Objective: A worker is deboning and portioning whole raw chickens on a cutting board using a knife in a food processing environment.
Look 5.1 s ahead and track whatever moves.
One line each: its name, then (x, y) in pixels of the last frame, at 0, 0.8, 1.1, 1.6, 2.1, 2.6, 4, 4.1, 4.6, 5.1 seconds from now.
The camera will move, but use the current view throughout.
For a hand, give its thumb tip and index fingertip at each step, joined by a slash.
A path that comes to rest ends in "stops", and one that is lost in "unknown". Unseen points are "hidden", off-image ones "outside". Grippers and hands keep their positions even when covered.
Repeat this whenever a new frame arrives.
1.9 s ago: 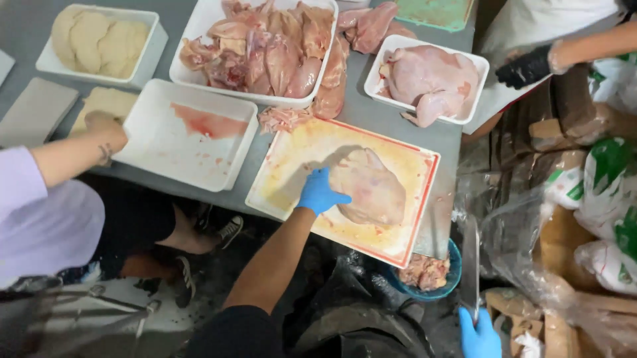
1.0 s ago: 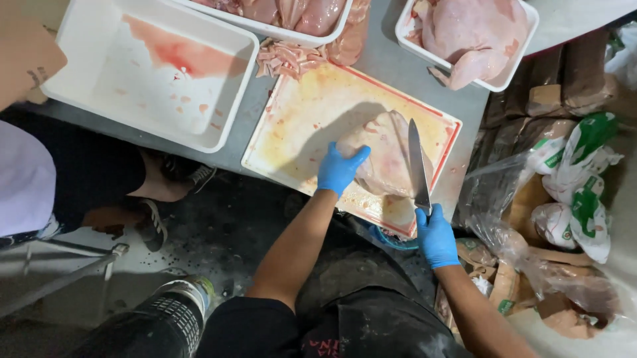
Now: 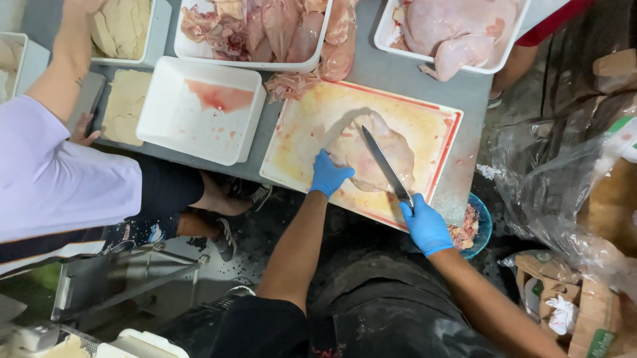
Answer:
large kitchen knife: (386, 166) (380, 161) (369, 161) (365, 160) (395, 139) (390, 137) (376, 161) (387, 162) (375, 158) (365, 161)
whole raw chicken: (371, 152) (367, 159) (363, 155) (361, 150) (379, 151) (370, 134) (382, 137) (386, 142) stops
left hand: (356, 174)/(329, 152) (342, 176)/(320, 152) (336, 176)/(315, 150) (327, 165)/(315, 142) (355, 169)/(344, 163) (342, 162)/(333, 146) (348, 157)/(340, 154) (349, 155)/(342, 150) (346, 167)/(345, 162) (351, 168)/(352, 164)
right hand: (402, 205)/(411, 208) (396, 196)/(400, 194) (385, 198)/(393, 196) (380, 197)/(386, 198) (406, 178)/(412, 181) (407, 174)/(418, 178) (393, 200)/(407, 205) (397, 196)/(410, 204) (391, 190)/(406, 194) (381, 189)/(399, 193)

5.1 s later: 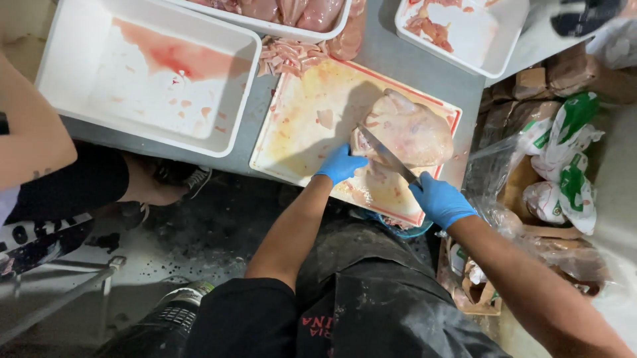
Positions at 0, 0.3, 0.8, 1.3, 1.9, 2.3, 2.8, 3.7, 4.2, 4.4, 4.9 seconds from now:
large kitchen knife: (389, 157) (389, 159) (371, 151) (382, 163) (376, 202) (389, 220) (416, 238) (438, 224) (447, 180) (418, 122) (415, 99)
whole raw chicken: (406, 132) (405, 133) (408, 139) (407, 138) (407, 138) (407, 138) (409, 145) (427, 165) (411, 156) (409, 157) (403, 152)
raw chicken wing: (357, 145) (354, 149) (354, 153) (359, 141) (287, 97) outside outside stops
left hand: (369, 163)/(360, 156) (362, 165)/(357, 153) (363, 167)/(356, 155) (358, 157)/(349, 150) (293, 77)/(281, 75) outside (403, 140)/(409, 115) (423, 170)/(387, 149) (396, 168)/(374, 152) (391, 169)/(377, 151) (394, 163)/(385, 159)
right hand: (412, 189)/(425, 191) (411, 188)/(424, 191) (393, 178)/(404, 179) (396, 177)/(408, 196) (390, 227)/(391, 227) (392, 252)/(395, 249) (408, 272)/(403, 274) (449, 254)/(445, 249) (448, 218)/(449, 218) (417, 166)/(426, 166) (391, 153)/(414, 149)

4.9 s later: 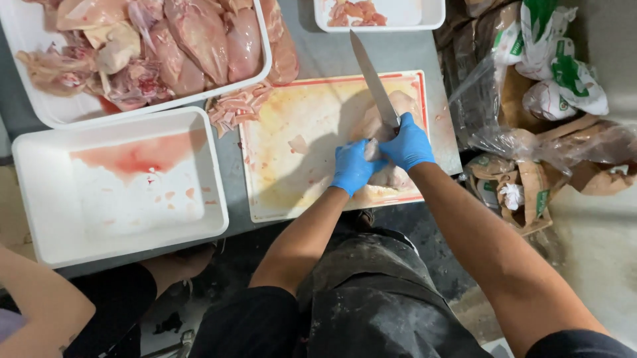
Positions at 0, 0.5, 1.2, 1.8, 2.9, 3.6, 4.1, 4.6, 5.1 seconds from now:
large kitchen knife: (376, 85) (384, 82) (397, 86) (488, 138) (472, 177) (359, 78) (370, 73) (363, 82) (355, 76)
whole raw chicken: (388, 139) (383, 135) (392, 131) (403, 129) (403, 129) (383, 129) (385, 122) (387, 126) (384, 119)
raw chicken wing: hidden hidden (361, 150) (361, 150) (359, 158) (357, 161) (355, 163) (355, 173) (366, 167)
left hand: (384, 154)/(374, 153) (370, 178)/(363, 176) (326, 187)/(330, 175) (400, 197)/(407, 192) (352, 164)/(354, 147) (355, 176)/(351, 169) (348, 164)/(351, 158) (386, 179)/(371, 169) (367, 174)/(365, 174)
right hand: (377, 146)/(397, 131) (370, 139)/(398, 127) (378, 126)/(405, 114) (468, 189)/(478, 185) (476, 215)/(481, 216) (361, 137)/(380, 126) (364, 135)/(390, 123) (366, 142)/(388, 124) (366, 133)/(383, 119)

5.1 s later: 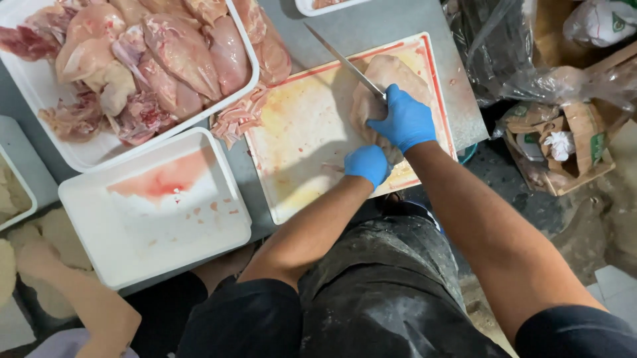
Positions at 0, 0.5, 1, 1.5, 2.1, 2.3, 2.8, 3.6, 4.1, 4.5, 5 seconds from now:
large kitchen knife: (349, 66) (400, 132) (420, 166) (427, 177) (394, 162) (410, 180) (451, 167) (490, 193) (505, 180) (512, 162) (482, 180)
whole raw chicken: (390, 104) (388, 108) (393, 110) (395, 110) (395, 114) (400, 119) (401, 121) (398, 125) (400, 130) (374, 141) (322, 145)
raw chicken wing: (378, 160) (388, 151) (382, 157) (365, 155) (368, 159) (369, 151) (290, 144) (96, 72) stops
left hand: (382, 164)/(381, 164) (390, 166)/(371, 158) (369, 160)/(366, 163) (367, 162)/(359, 155) (364, 169)/(354, 163) (370, 156)/(362, 152) (288, 158)/(283, 153) (424, 129)/(424, 89) (428, 102)/(377, 71) (393, 109)/(343, 73) (288, 131)/(280, 110)
right hand: (372, 124)/(388, 105) (437, 160)/(446, 154) (463, 191)/(470, 183) (459, 201)/(471, 194) (420, 170)/(441, 188) (424, 178)/(448, 195) (478, 188)/(479, 202) (501, 228)/(488, 231) (514, 212)/(502, 216) (523, 197)/(514, 200) (498, 214)/(495, 217)

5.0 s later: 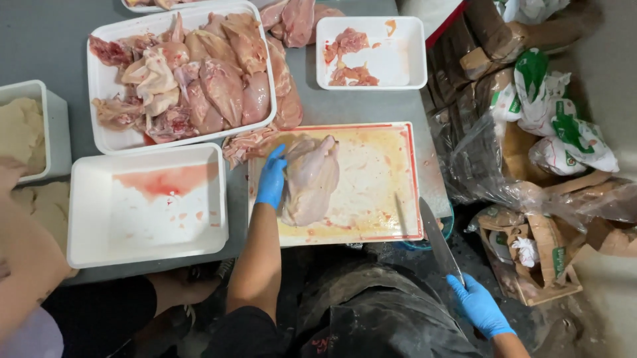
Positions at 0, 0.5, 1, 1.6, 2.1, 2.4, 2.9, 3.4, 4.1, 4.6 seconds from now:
large kitchen knife: (440, 244) (428, 244) (402, 219) (391, 208) (379, 197) (387, 191) (406, 191) (432, 203) (398, 250) (399, 215)
whole raw chicken: (310, 179) (303, 195) (344, 204) (348, 205) (348, 206) (351, 206) (351, 203) (353, 202) (353, 202) (360, 207)
left hand: (285, 160)/(284, 144) (301, 158)/(294, 163) (342, 147)/(338, 166) (352, 152)/(347, 168) (356, 159)/(343, 171) (352, 164)/(351, 170) (349, 164)/(340, 168) (356, 163)/(339, 170) (351, 161)/(337, 168) (365, 171)/(351, 175)
right hand: (450, 276)/(449, 281) (439, 278)/(441, 288) (436, 258)/(442, 246) (426, 237)/(438, 237) (409, 212)/(413, 210) (413, 193)/(418, 199) (423, 199)/(429, 193) (448, 241)/(467, 239) (412, 271)/(420, 271) (423, 221)/(433, 228)

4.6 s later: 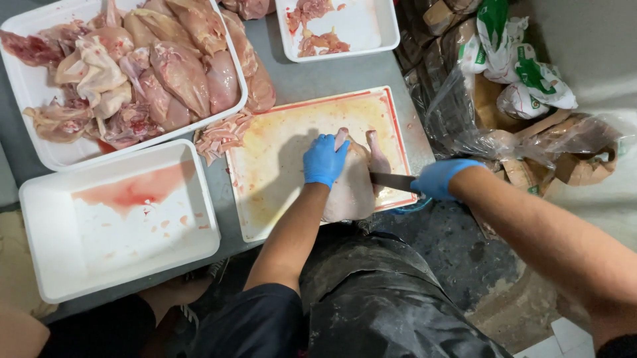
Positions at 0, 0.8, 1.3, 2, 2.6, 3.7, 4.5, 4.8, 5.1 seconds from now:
large kitchen knife: (394, 182) (404, 166) (465, 201) (382, 143) (406, 156) (392, 123) (402, 118) (406, 120) (415, 131)
whole raw chicken: (351, 180) (357, 175) (371, 166) (359, 166) (361, 167) (368, 167) (356, 170) (359, 169) (362, 163)
left hand: (352, 142)/(337, 149) (360, 143)/(344, 147) (397, 149)/(383, 126) (359, 178)/(367, 155) (359, 175)/(366, 156) (364, 179)/(367, 158) (361, 192)/(351, 171) (361, 186)/(352, 170) (369, 183)/(357, 158)
right hand: (419, 184)/(429, 189) (419, 159)/(443, 158) (498, 223)/(494, 225) (407, 170)/(416, 167) (436, 167)/(447, 170) (391, 132)/(411, 124) (414, 113)/(433, 103) (421, 117)/(441, 103) (435, 131)/(455, 133)

